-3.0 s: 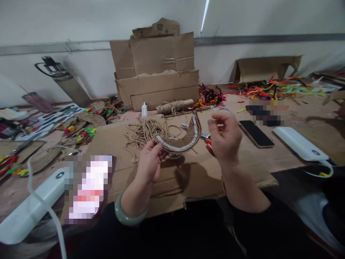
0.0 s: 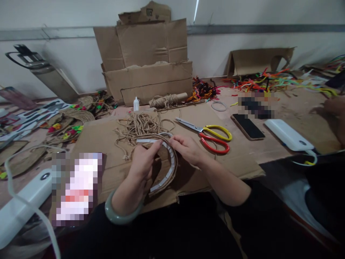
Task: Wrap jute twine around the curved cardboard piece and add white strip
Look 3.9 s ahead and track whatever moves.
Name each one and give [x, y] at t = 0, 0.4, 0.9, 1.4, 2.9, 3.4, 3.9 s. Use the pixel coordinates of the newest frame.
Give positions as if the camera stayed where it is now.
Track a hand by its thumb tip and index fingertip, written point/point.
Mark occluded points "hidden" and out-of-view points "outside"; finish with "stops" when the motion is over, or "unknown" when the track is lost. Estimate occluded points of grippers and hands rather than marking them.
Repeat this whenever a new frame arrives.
curved cardboard piece with jute twine and white strip: [168, 158] [167, 156] [165, 154] [162, 148] [161, 146] [162, 145] [166, 145]
left hand: [164, 141]/[162, 139] [165, 141]/[163, 140] [168, 144]/[166, 141] [166, 142]/[165, 146] [168, 147]/[167, 148] [167, 145]/[166, 148] [172, 145]/[169, 148]

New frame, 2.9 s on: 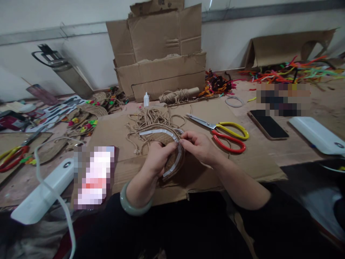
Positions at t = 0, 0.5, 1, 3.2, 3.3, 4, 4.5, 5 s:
curved cardboard piece with jute twine and white strip: [172, 142] [173, 140] [177, 141] [175, 137] [175, 136] [173, 131] [172, 125] [184, 150]

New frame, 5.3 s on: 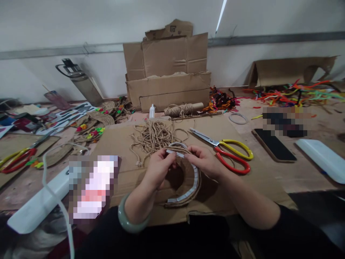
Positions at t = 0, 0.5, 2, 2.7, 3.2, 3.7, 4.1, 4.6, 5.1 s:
curved cardboard piece with jute twine and white strip: [191, 178] [195, 184] [197, 186] [190, 187] [191, 187] [191, 186] [190, 186] [190, 187] [192, 193]
left hand: [178, 153]/[176, 156] [183, 157]/[180, 161] [185, 160]/[182, 162] [183, 160]/[180, 160] [183, 160]/[181, 161] [183, 160]/[181, 161] [183, 160]/[180, 160] [184, 158]/[183, 150] [187, 160]/[187, 153]

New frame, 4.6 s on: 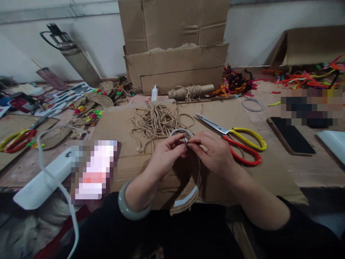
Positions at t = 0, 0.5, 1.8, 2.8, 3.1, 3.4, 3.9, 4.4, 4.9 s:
curved cardboard piece with jute twine and white strip: [194, 176] [196, 183] [205, 193] [193, 182] [192, 181] [192, 182] [192, 181] [194, 176] [195, 142]
left hand: [189, 146]/[188, 137] [192, 149]/[193, 140] [192, 149]/[187, 147] [188, 153]/[186, 150] [188, 153]/[186, 150] [189, 153]/[186, 150] [189, 152]/[186, 149] [187, 145]/[183, 144] [177, 145]/[174, 141]
right hand: [191, 144]/[189, 145] [191, 145]/[190, 146] [191, 144]/[190, 146] [189, 146]/[188, 146] [189, 146]/[188, 146] [190, 146]/[188, 147] [192, 145]/[190, 145] [195, 143]/[193, 144] [207, 130]/[206, 126]

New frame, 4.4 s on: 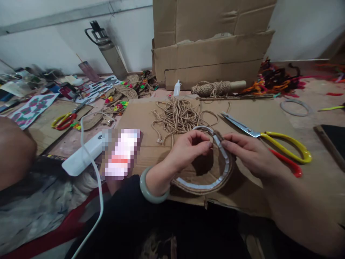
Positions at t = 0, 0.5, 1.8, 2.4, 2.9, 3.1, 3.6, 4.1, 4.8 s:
curved cardboard piece with jute twine and white strip: [217, 176] [221, 141] [180, 136] stops
left hand: [212, 142]/[207, 141] [203, 141]/[203, 136] [209, 144]/[211, 145] [208, 144]/[211, 147] [207, 143]/[210, 147] [210, 144]/[211, 147] [210, 143]/[210, 145] [209, 142]/[211, 145] [205, 142]/[208, 145]
right hand: [221, 142]/[217, 143] [238, 129]/[237, 125] [211, 152]/[206, 150] [212, 152]/[208, 152] [212, 152]/[209, 154] [211, 152]/[207, 152] [212, 153]/[209, 154] [212, 153]/[208, 152] [209, 152]/[207, 153]

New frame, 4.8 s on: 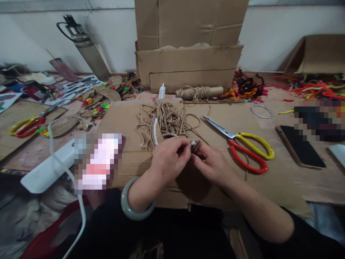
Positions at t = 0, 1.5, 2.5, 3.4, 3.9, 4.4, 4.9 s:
curved cardboard piece with jute twine and white strip: [161, 140] [173, 126] [190, 121] [196, 121] [198, 122] [198, 130] [202, 134]
right hand: [190, 155]/[189, 156] [201, 143]/[200, 143] [195, 150]/[197, 155] [192, 151]/[198, 157] [192, 153]/[198, 159] [192, 155]/[196, 161] [194, 151]/[201, 159]

